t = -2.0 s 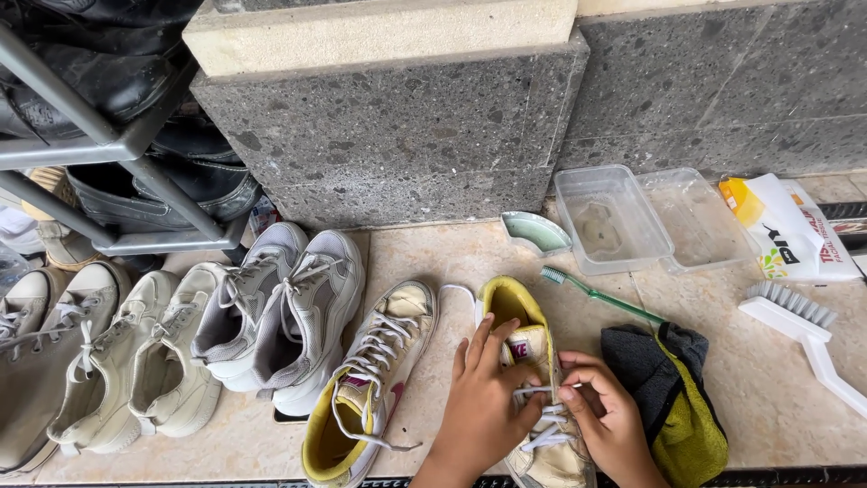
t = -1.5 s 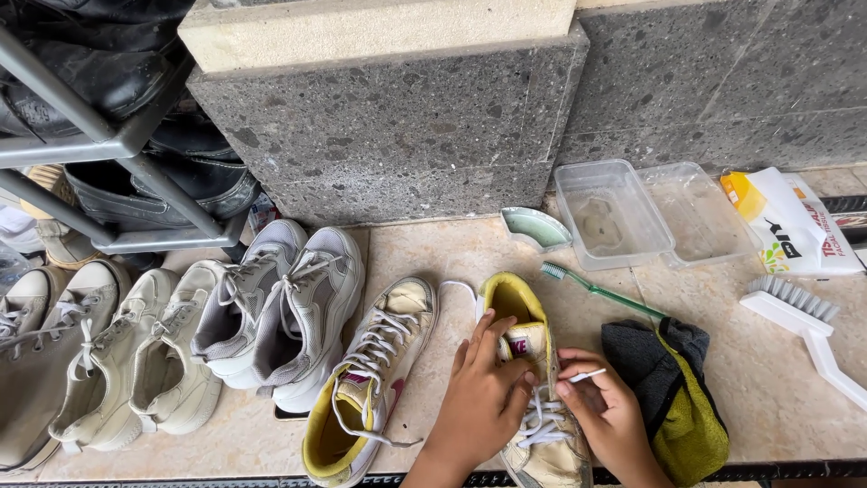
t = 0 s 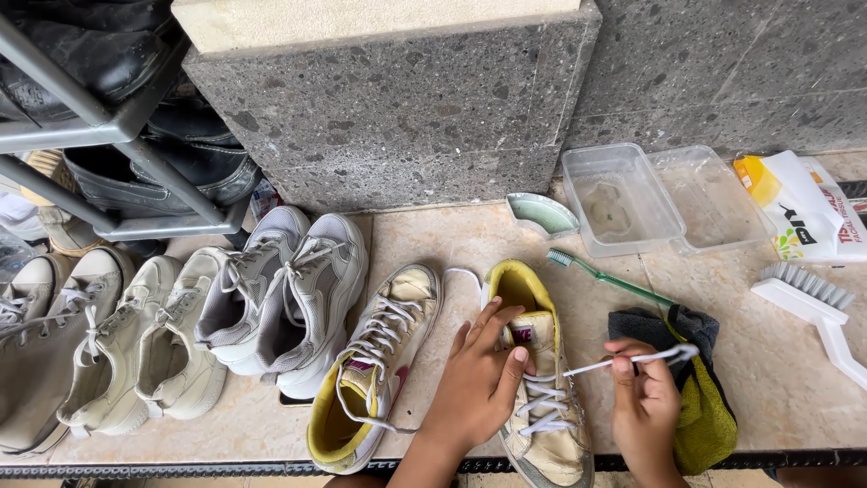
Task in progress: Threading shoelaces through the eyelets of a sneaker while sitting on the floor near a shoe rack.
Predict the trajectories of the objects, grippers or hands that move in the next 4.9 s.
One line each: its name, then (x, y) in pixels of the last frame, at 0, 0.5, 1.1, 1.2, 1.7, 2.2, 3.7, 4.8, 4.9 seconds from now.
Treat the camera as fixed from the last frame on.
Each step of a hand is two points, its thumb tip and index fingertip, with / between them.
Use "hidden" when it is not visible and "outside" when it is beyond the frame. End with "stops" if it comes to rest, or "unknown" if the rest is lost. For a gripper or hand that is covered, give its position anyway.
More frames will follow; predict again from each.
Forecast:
white and yellow Nike sneaker: (539, 371) (538, 372) (535, 370) (536, 371) (535, 372) (533, 380) (535, 376) (523, 379) (523, 379)
white shoelace: (562, 385) (564, 385) (559, 383) (561, 384) (558, 388) (554, 395) (565, 381) (524, 398) (524, 398)
left hand: (523, 351)/(536, 378) (520, 353)/(535, 375) (516, 357)/(526, 382) (517, 356)/(528, 380) (513, 355)/(524, 390) (517, 364)/(516, 388) (525, 362)/(531, 341) (499, 350)/(503, 330) (499, 351)/(501, 329)
right hand: (622, 360)/(613, 357) (594, 376)/(587, 361) (569, 374)/(576, 338) (565, 373)/(567, 348) (576, 378)/(575, 365) (581, 377)/(574, 372) (848, 332)/(865, 312) (527, 371)/(514, 356) (527, 371)/(514, 357)

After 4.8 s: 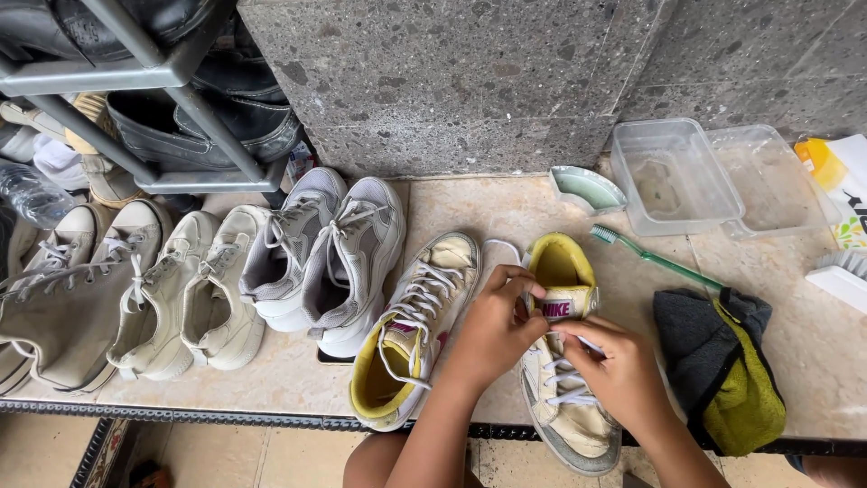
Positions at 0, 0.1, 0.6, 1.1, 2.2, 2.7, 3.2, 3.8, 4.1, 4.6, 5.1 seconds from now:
white shoelace: (561, 369) (560, 368) (559, 370) (561, 359) (553, 355) (556, 363) (553, 359) (551, 357) (550, 355) stops
left hand: (540, 320)/(544, 300) (539, 320)/(543, 299) (541, 319)/(543, 293) (549, 336)/(527, 338) (546, 333)/(529, 332) (540, 306)/(537, 309) (551, 311)/(524, 314) (535, 321)/(521, 328) (510, 290)/(508, 307) (540, 310)/(488, 274) (537, 327)/(483, 253)

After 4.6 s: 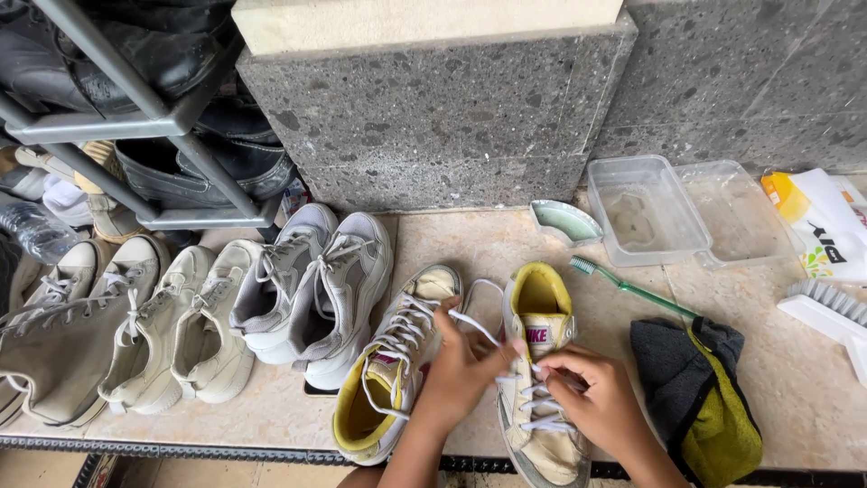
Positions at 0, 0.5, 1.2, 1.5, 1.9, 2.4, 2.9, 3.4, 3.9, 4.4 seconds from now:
white shoelace: (531, 385) (528, 383) (524, 384) (526, 380) (529, 390) (524, 394) (522, 390) (519, 387) (514, 388) (516, 402)
left hand: (519, 344)/(471, 308) (517, 360)/(465, 287) (502, 353)/(474, 298) (489, 341)/(471, 298) (493, 349)/(476, 305) (521, 355)/(504, 374) (495, 340)/(494, 352) (462, 318)/(463, 326) (445, 310)/(458, 305) (516, 358)/(488, 379)
right hand: (544, 378)/(533, 371) (545, 375)/(534, 371) (539, 375)/(534, 377) (551, 382)/(550, 386) (584, 376)/(577, 382) (575, 382)/(557, 385) (558, 387)/(544, 387) (538, 398)/(540, 372) (540, 396)/(540, 383) (530, 378)/(534, 375)

